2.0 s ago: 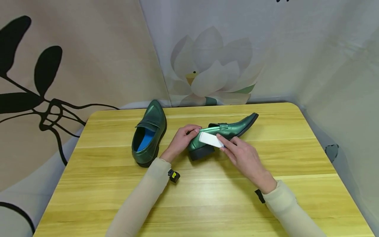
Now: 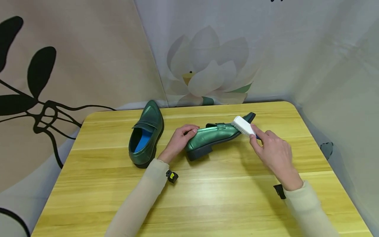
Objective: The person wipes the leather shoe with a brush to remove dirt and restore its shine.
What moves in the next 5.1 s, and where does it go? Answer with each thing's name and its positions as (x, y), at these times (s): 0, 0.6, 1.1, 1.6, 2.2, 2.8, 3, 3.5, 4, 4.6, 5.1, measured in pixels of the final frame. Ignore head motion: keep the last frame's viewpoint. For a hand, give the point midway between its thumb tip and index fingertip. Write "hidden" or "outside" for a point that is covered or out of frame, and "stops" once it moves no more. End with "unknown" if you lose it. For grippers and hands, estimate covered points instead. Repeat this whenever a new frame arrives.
white shoe brush with blue handle: (249, 130) (263, 116) (261, 118) (247, 134) (228, 143) (232, 147) (243, 143) (258, 132) (264, 120) stops
right hand: (248, 131) (264, 115) (260, 118) (246, 135) (226, 144) (229, 147) (241, 144) (257, 133) (264, 121) (264, 117) (265, 121)

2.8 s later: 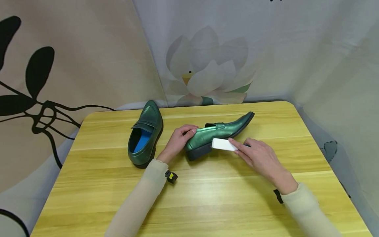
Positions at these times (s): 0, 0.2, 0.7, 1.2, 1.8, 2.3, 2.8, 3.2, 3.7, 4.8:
white shoe brush with blue handle: (231, 147) (243, 143) (257, 132) (263, 120) (264, 117) (265, 119) (262, 121) (254, 126) (239, 135) (216, 126)
left hand: (194, 129) (194, 129) (193, 129) (194, 129) (195, 131) (196, 130) (197, 132) (195, 138) (198, 130) (197, 133)
right hand: (228, 147) (240, 144) (256, 133) (264, 120) (263, 117) (265, 121) (262, 123) (254, 126) (240, 137) (214, 125)

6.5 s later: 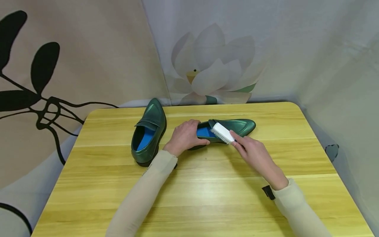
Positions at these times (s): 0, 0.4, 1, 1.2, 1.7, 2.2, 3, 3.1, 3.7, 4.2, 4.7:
white shoe brush with blue handle: (229, 137) (236, 139) (223, 121) (223, 121) (232, 135) (236, 146) (225, 123) (224, 122) (237, 127) (239, 132) (253, 127)
right hand: (228, 138) (235, 140) (221, 120) (221, 119) (232, 137) (235, 149) (224, 123) (223, 122) (235, 128) (237, 133) (250, 129)

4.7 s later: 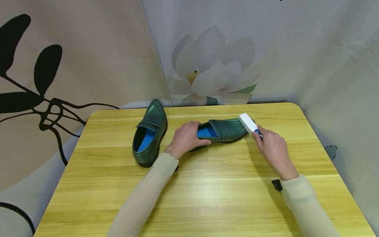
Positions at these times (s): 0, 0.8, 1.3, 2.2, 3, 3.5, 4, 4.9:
green leather loafer: (219, 131) (219, 131) (219, 131) (219, 131) (219, 131) (218, 129) (220, 123) (218, 125)
white shoe brush with blue handle: (253, 128) (257, 128) (239, 134) (242, 136) (246, 134) (252, 130) (260, 123) (234, 120)
left hand: (202, 133) (202, 133) (202, 133) (202, 133) (201, 133) (199, 135) (200, 125) (199, 130)
right hand: (251, 130) (255, 130) (239, 136) (241, 138) (246, 136) (250, 132) (258, 125) (234, 121)

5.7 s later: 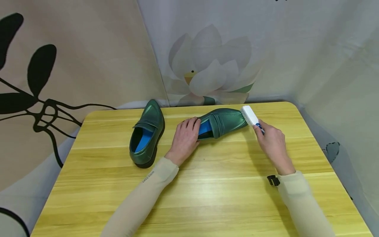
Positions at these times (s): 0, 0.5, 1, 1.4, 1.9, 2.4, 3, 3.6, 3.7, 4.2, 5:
green leather loafer: (217, 124) (216, 125) (217, 125) (218, 128) (218, 127) (219, 131) stops
white shoe brush with blue handle: (255, 121) (235, 121) (257, 123) (260, 125) (262, 125) (270, 128) (246, 126) (264, 128) stops
left hand: (196, 131) (197, 132) (199, 133) (195, 130) (192, 128) (192, 133) (198, 135) (194, 136) stops
right hand: (253, 123) (234, 121) (255, 124) (259, 127) (260, 127) (268, 130) (246, 129) (262, 130) stops

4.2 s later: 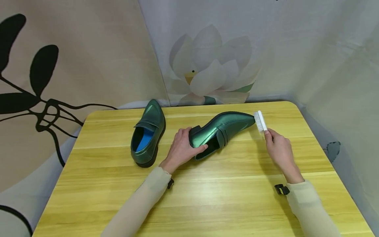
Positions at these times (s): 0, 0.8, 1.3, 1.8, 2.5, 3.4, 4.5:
white shoe brush with blue handle: (263, 127) (264, 128) (254, 124) (227, 136) (258, 128) (241, 129) (233, 132)
right hand: (262, 130) (264, 130) (254, 127) (227, 137) (257, 131) (239, 131) (232, 134)

